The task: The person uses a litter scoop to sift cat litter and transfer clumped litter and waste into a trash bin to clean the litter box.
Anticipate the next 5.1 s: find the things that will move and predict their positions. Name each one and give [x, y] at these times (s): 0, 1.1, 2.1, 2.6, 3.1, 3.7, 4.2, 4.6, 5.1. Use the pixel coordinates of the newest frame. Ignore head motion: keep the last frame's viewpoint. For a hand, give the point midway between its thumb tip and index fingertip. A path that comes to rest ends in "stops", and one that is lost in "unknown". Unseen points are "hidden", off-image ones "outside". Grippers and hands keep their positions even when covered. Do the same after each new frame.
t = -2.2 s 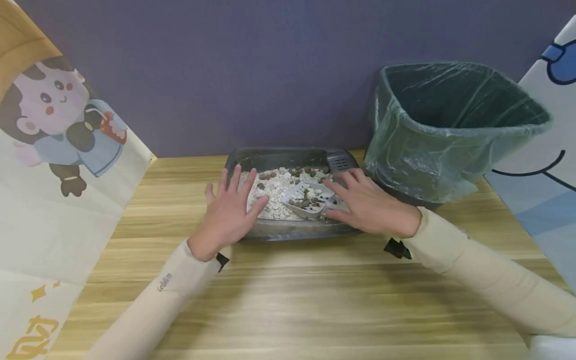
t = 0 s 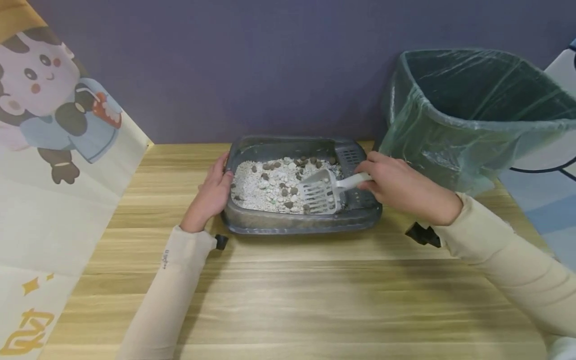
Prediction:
white slotted litter scoop: [328, 189] [304, 190] [298, 165] [300, 158] [301, 155] [302, 158] [303, 153] [306, 147] [306, 157]
right hand: [362, 184] [330, 192] [338, 179] [343, 175] [347, 175] [346, 176] [348, 172] [353, 170] [350, 175]

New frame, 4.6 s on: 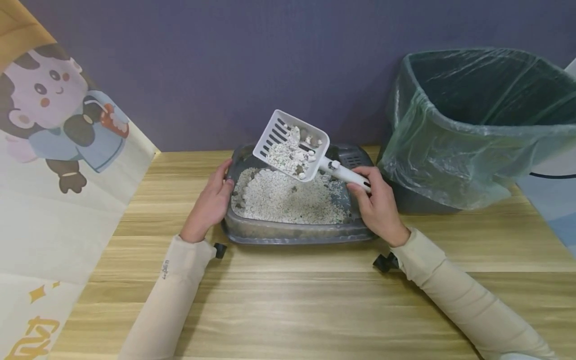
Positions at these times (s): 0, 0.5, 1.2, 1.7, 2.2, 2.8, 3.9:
white slotted litter scoop: [306, 154] [307, 163] [305, 160] [304, 165] [304, 169] [306, 167] hidden

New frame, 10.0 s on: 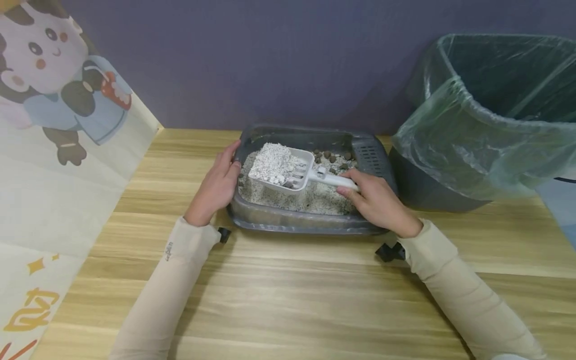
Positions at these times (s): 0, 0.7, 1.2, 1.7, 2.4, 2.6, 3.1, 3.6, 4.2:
white slotted litter scoop: [295, 171] [295, 168] [296, 167] [299, 160] [303, 155] [302, 158] [297, 174] [306, 169] [322, 177]
right hand: [340, 185] [342, 184] [344, 184] [348, 180] [351, 179] [350, 181] [342, 183] [345, 179] [365, 182]

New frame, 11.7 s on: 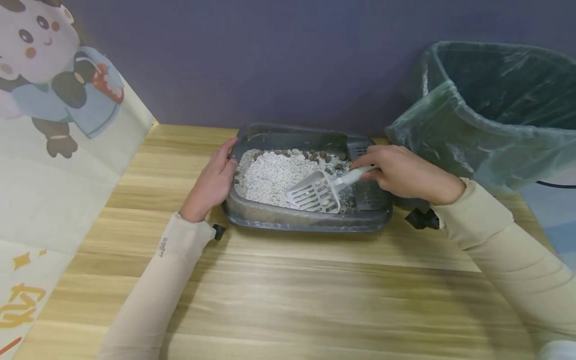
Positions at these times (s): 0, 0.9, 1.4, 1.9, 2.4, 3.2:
white slotted litter scoop: [323, 188] [289, 193] [291, 196] [288, 197] [289, 196] [293, 166]
right hand: [361, 174] [314, 193] [318, 201] [314, 206] [318, 202] [338, 182]

